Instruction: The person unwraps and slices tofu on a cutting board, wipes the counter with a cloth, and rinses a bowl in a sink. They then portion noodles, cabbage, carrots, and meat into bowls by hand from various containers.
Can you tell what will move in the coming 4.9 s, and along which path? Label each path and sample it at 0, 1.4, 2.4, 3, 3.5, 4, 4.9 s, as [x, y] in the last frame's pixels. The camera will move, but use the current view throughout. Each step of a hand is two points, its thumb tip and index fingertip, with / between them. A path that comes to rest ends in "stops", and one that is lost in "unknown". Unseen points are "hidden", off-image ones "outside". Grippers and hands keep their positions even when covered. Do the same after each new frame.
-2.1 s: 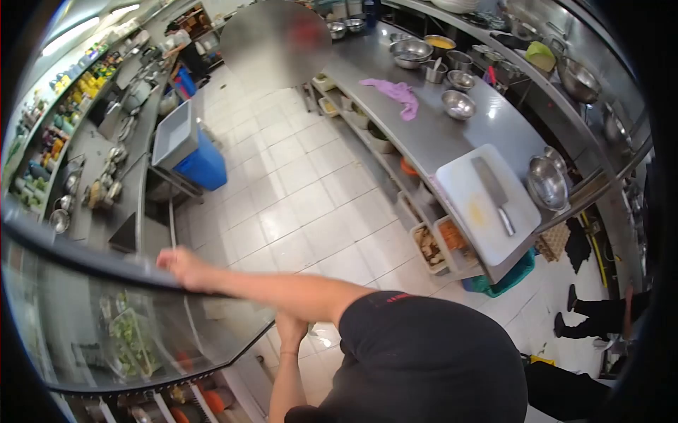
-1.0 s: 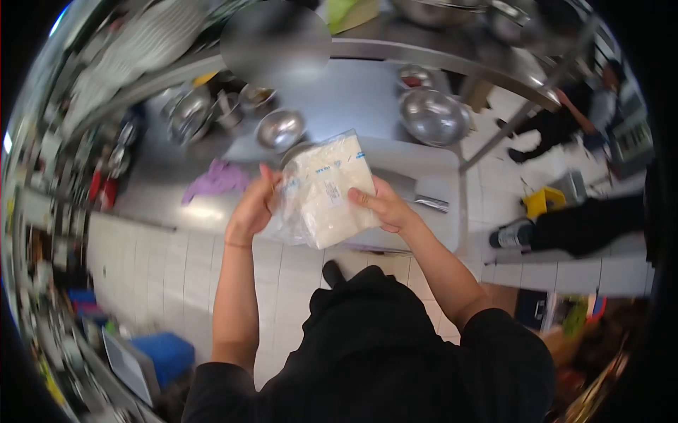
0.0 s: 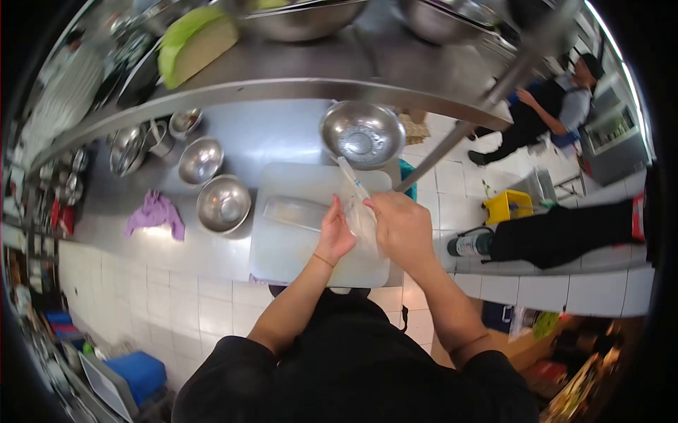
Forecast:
white tofu block: [361, 217] [331, 229] [314, 223] [300, 242] [284, 249] [304, 244] [303, 243]
clear plastic bag: [357, 201] [399, 223] hidden hidden hidden hidden hidden
steel cleaver: [300, 214] [300, 214] [300, 214] [300, 214] [318, 210] [351, 224] [309, 218]
left hand: [329, 193]/[355, 188] [313, 211]/[320, 207] [266, 195]/[279, 198] [276, 226]/[271, 223] [275, 244]/[277, 239] [295, 243]/[294, 219] [294, 248]/[295, 223]
right hand: [380, 204]/[376, 201] [439, 217]/[437, 213] [324, 218]/[322, 202] [312, 243]/[318, 227] [346, 231]/[343, 213] [367, 258]/[370, 248] [334, 250]/[335, 243]

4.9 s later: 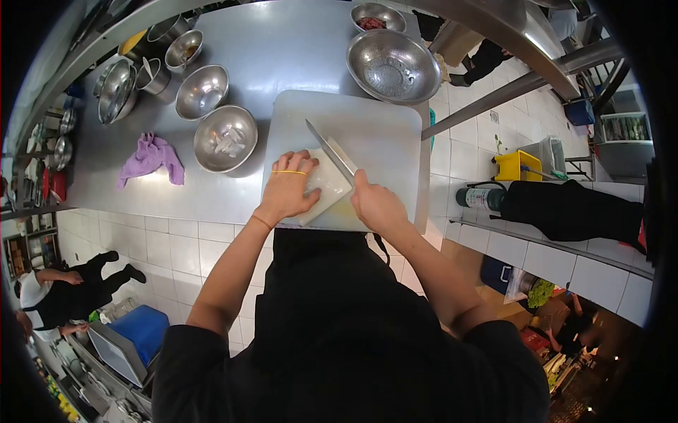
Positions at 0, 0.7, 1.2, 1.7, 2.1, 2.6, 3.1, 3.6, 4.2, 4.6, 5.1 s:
white tofu block: [325, 182] [324, 181] [323, 179] [320, 179] [318, 180] [321, 174] [316, 171] [316, 169] [324, 152] [322, 146] [235, 129]
steel cleaver: [334, 153] [317, 156] [304, 171] [295, 178] [287, 186] [298, 182] [374, 127] stops
left hand: [315, 187]/[316, 159] [309, 188]/[306, 162] [303, 194]/[298, 168] [294, 198]/[289, 173] [286, 205]/[281, 183] [287, 205]/[279, 181] [298, 178]/[288, 183] [299, 167]/[283, 176] [324, 161]/[318, 164] [319, 152]/[312, 150] [231, 134]/[226, 133]
right hand: [362, 191]/[364, 183] [345, 192]/[349, 185] [334, 206]/[337, 196] [325, 219]/[329, 206] [321, 222]/[325, 209] [326, 206]/[329, 198] [365, 161]/[371, 144] [323, 160]/[338, 153] [328, 156]/[340, 161] [333, 141]/[338, 146] [235, 122]/[242, 124]

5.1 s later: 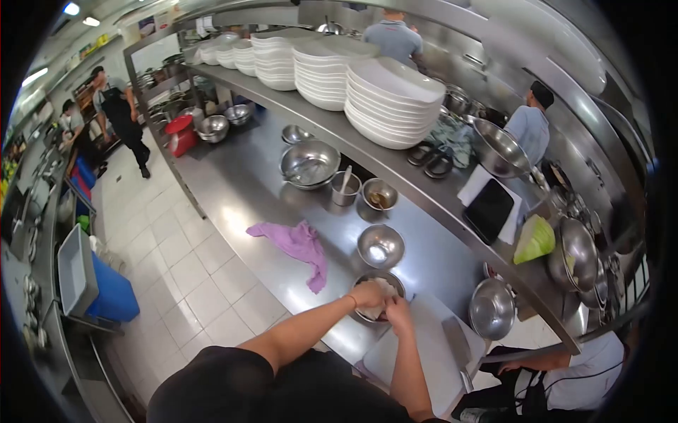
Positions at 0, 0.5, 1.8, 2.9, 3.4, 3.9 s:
purple cloth: [297, 245] [297, 245] [242, 173] [323, 266] stops
steel bowl: [213, 128] [213, 128] [198, 156] [288, 224] stops
white oval dish: hidden hidden hidden outside [226, 58] [227, 136]
left hand: [380, 294]/[372, 288] [285, 162]/[288, 166] [189, 165]/[185, 165] outside unknown
right hand: [387, 289]/[386, 291] [403, 304]/[408, 302] [235, 167]/[239, 162] outside unknown

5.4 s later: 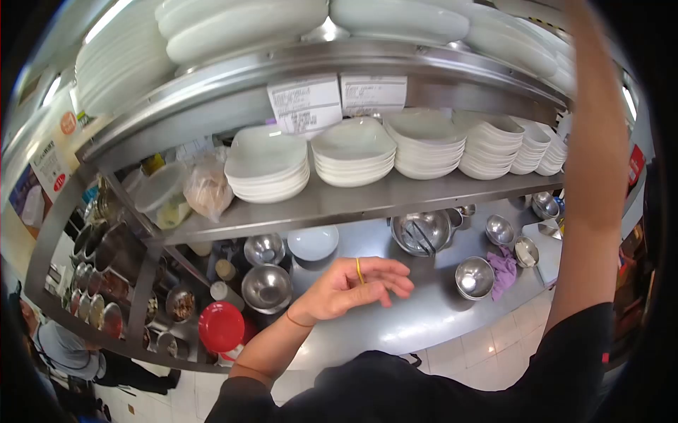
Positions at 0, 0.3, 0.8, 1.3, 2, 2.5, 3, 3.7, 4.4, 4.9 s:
steel bowl: [475, 278] [475, 278] [475, 278] [471, 276] [465, 363] outside hidden hidden hidden hidden
small steel bowl: [264, 249] [264, 249] [264, 249] [264, 249] [264, 249] [274, 234] [366, 371] [378, 379] [387, 312] [387, 312]
white oval dish: hidden [442, 301] [363, 228] [367, 223] stops

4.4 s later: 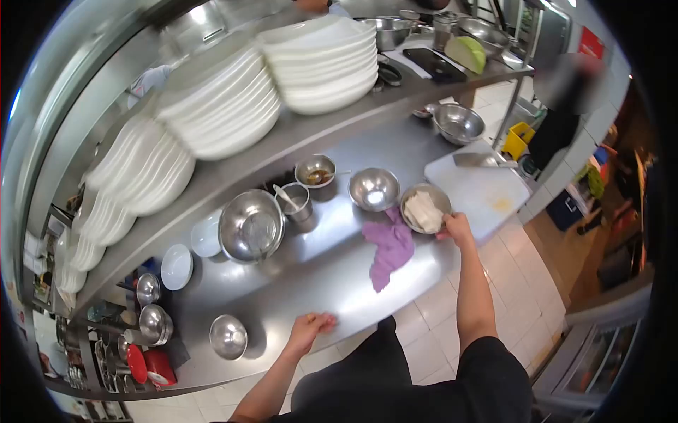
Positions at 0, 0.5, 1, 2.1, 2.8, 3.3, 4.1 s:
purple cloth: [389, 245] [389, 245] [388, 295] hidden hidden hidden hidden
steel bowl: [374, 189] [373, 198] [329, 251] hidden hidden hidden hidden
small steel bowl: [228, 336] [228, 336] [228, 336] outside hidden hidden hidden
left hand: [324, 309]/[329, 313] [354, 216]/[353, 221] [316, 281]/[317, 288] outside unknown
right hand: [445, 213]/[443, 217] [412, 152]/[408, 154] [391, 280]/[382, 274] outside unknown

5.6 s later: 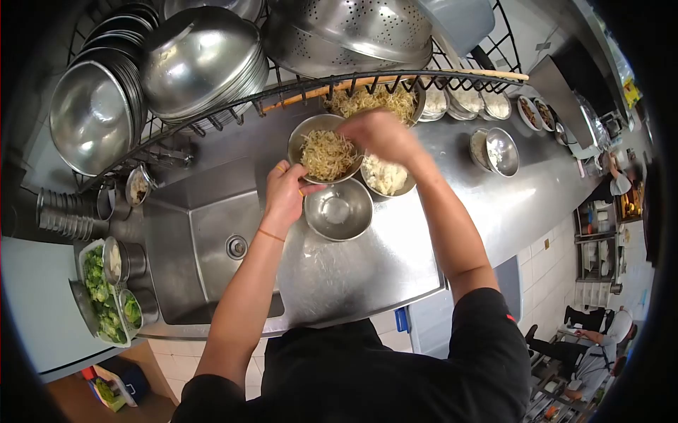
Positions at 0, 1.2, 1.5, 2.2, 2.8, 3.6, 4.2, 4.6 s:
small steel bowl: [325, 149] [413, 279] [469, 366] [516, 397] [544, 387] [547, 391] outside outside
handful of pale noodles: [326, 153] [412, 291] [466, 367] [515, 398] [544, 387] [547, 391] outside outside
left hand: [304, 161]/[300, 164] [387, 276]/[386, 274] [456, 361]/[452, 361] [517, 393]/[517, 391] [550, 380]/[552, 376] [553, 383]/[556, 381] outside outside
right hand: [362, 133]/[350, 124] [437, 286]/[431, 275] [494, 377]/[494, 374] outside unknown

